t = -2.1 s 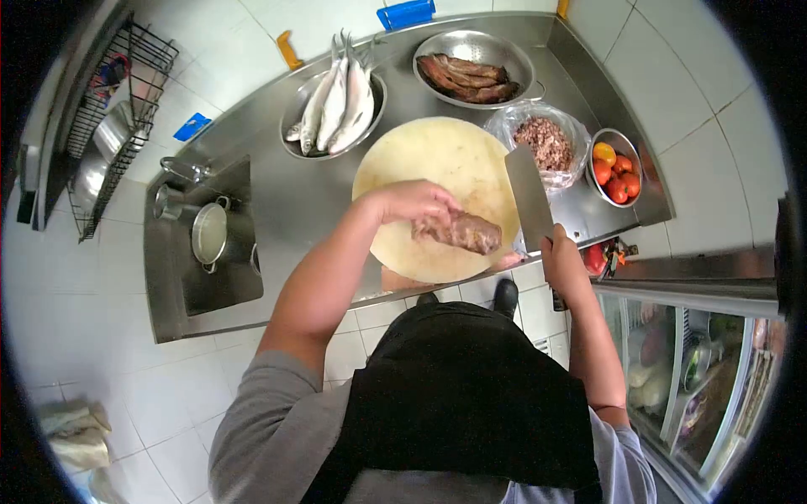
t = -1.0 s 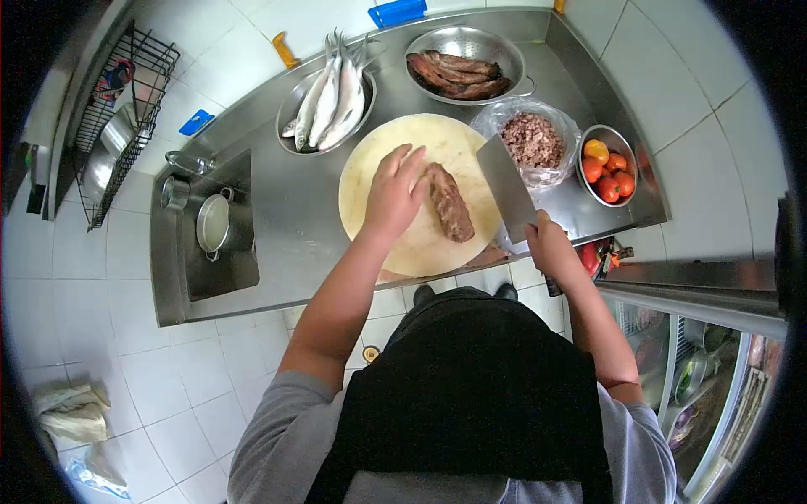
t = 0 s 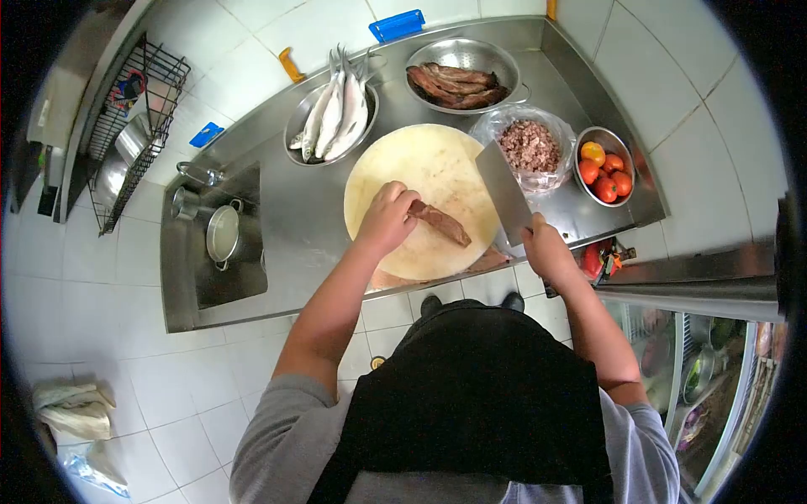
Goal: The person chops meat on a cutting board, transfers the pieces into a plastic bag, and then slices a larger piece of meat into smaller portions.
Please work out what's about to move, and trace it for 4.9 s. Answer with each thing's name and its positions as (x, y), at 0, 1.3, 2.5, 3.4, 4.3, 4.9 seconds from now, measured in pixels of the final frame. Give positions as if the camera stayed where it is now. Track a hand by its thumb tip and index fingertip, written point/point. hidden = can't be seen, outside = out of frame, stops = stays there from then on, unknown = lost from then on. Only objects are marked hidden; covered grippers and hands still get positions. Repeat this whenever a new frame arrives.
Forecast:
steel cleaver: (508, 202) (509, 202) (464, 208) (472, 241) (493, 246) (471, 209)
slab of cured meat: (436, 220) (412, 224) (441, 216) (440, 213) (445, 204) (442, 211)
left hand: (411, 216)/(415, 200) (402, 209)/(395, 190) (438, 232)/(435, 224) (439, 233)/(436, 226) (439, 231)/(432, 223) (441, 231)/(439, 221)
right hand: (523, 229)/(534, 229) (524, 231)/(533, 229) (480, 227)/(488, 226) (492, 263)/(497, 263) (516, 278)/(522, 266) (486, 228)/(497, 227)

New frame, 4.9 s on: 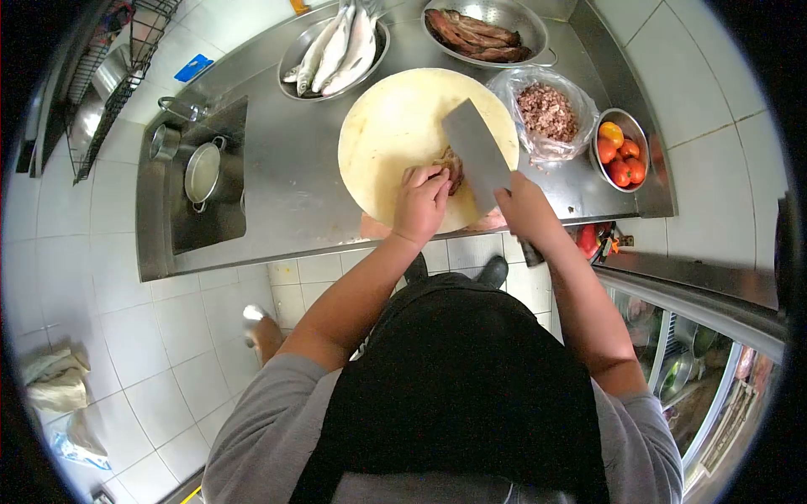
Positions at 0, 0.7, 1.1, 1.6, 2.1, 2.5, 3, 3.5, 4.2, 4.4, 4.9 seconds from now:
steel cleaver: (483, 165) (462, 175) (467, 198) (491, 193) (502, 179) (472, 150) (466, 173) (469, 183) (501, 182) (504, 176) (501, 162)
right hand: (498, 188)/(507, 189) (476, 199)/(486, 196) (484, 228)/(495, 222) (513, 235)/(520, 229) (522, 210)/(532, 209) (488, 169)/(499, 169) (482, 199)/(493, 198) (486, 210)/(497, 205) (523, 210)/(535, 205) (526, 205)/(538, 200) (526, 185)/(537, 179)

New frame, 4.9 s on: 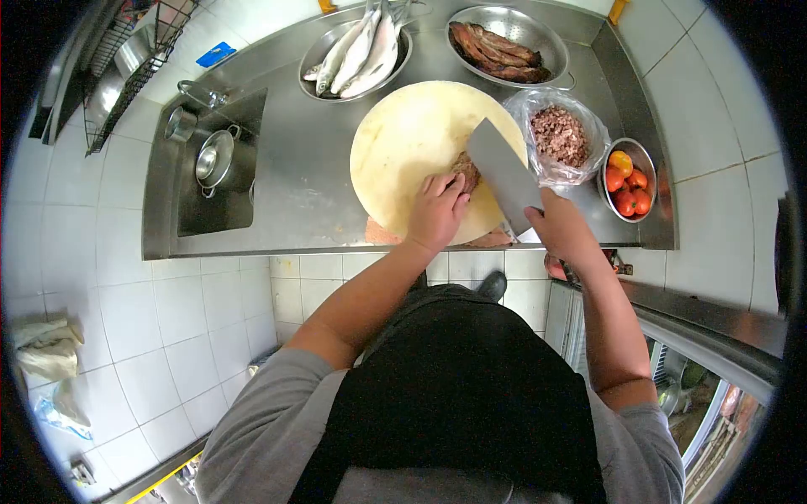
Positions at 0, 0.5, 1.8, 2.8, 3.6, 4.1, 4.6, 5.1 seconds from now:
steel cleaver: (508, 183) (480, 162) (498, 219) (505, 199) (482, 184) (472, 194) (500, 253) (514, 200)
left hand: (465, 198)/(462, 177) (465, 198)/(463, 178) (460, 203)/(457, 179) (461, 187)/(449, 160) (464, 190)/(450, 160) (465, 190)/(447, 157) (462, 190)/(446, 158) (471, 183)/(459, 153)
right hand: (531, 208)/(542, 202) (499, 188)/(509, 184) (513, 250)/(527, 244) (522, 230)/(532, 229) (490, 211)/(502, 212) (479, 221)/(492, 222) (521, 281)/(533, 269) (530, 233)/(540, 233)

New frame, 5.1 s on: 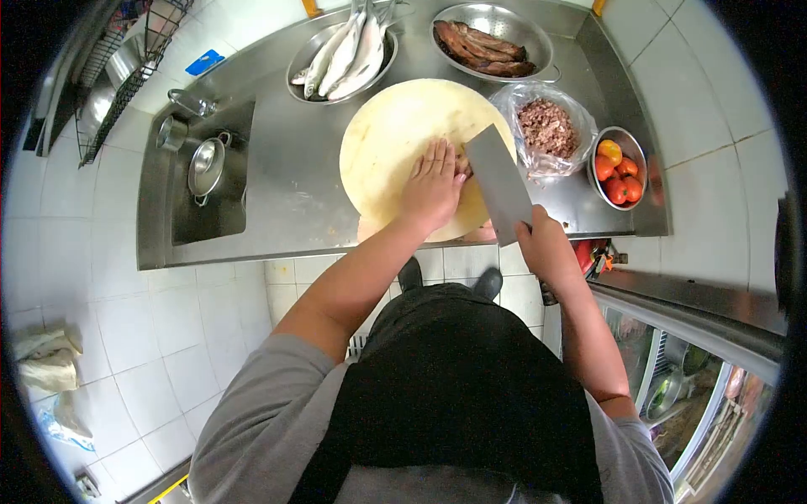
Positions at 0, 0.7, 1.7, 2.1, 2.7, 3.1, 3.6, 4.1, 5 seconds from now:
steel cleaver: (503, 192) (490, 190) (519, 215) (501, 183) (495, 183) (482, 186) (514, 243) (518, 190) (496, 147)
right hand: (521, 224)/(531, 223) (503, 217)/(514, 216) (539, 250)/(550, 244) (517, 214)/(529, 212) (505, 208)/(517, 205) (488, 212)/(500, 215) (536, 272)/(541, 268) (531, 225)/(541, 224) (509, 174)/(517, 175)

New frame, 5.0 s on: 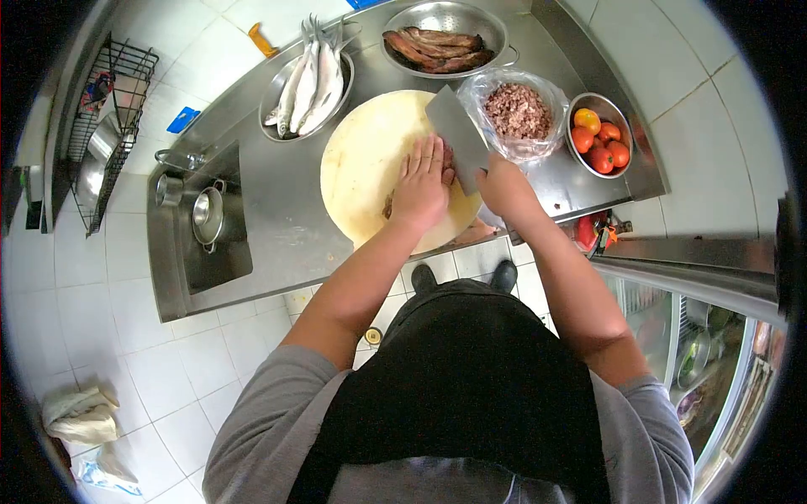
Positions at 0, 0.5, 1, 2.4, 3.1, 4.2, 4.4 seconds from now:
steel cleaver: (463, 146) (470, 172) (468, 185) (498, 182) (482, 172) (479, 194) (487, 214)
slab of cured meat: (441, 163) (441, 164) (440, 164) (393, 203) (392, 202) (433, 169) (441, 163)
right hand: (480, 170)/(491, 169) (486, 197)/(498, 192) (480, 207)/(494, 205) (512, 212)/(524, 209) (498, 194)/(508, 189) (494, 219)/(505, 214) (505, 239)/(515, 234)

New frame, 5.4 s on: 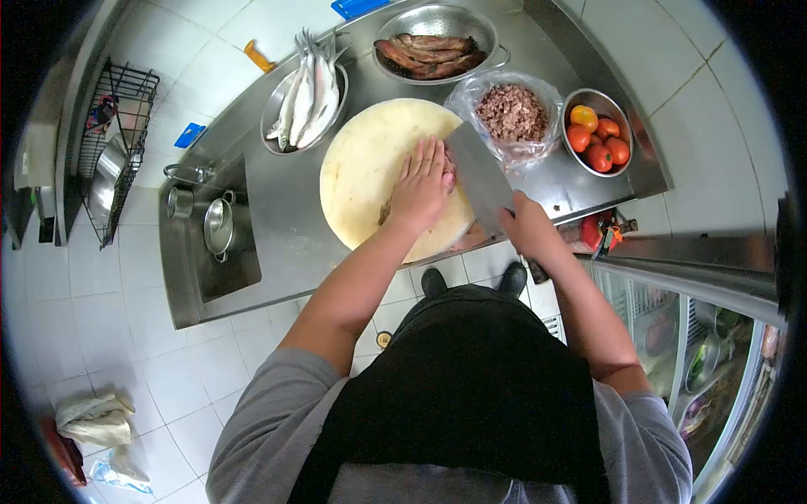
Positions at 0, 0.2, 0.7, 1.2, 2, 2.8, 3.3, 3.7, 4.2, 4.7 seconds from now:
steel cleaver: (485, 184) (472, 172) (480, 180) (474, 183) (511, 235) (521, 212) (497, 186) (496, 188) (486, 193) (473, 188)
slab of cured meat: (440, 170) (442, 169) (443, 166) (437, 177) (427, 197) (420, 192) (413, 192) (413, 190) (412, 195) (415, 206)
right hand: (499, 212)/(511, 208) (485, 193)/(497, 191) (499, 204)/(511, 201) (485, 203)/(497, 199) (535, 262)/(540, 257) (540, 239)/(544, 236) (523, 209)/(529, 205) (518, 219)/(526, 217) (505, 227)/(512, 228) (489, 226)/(499, 226)

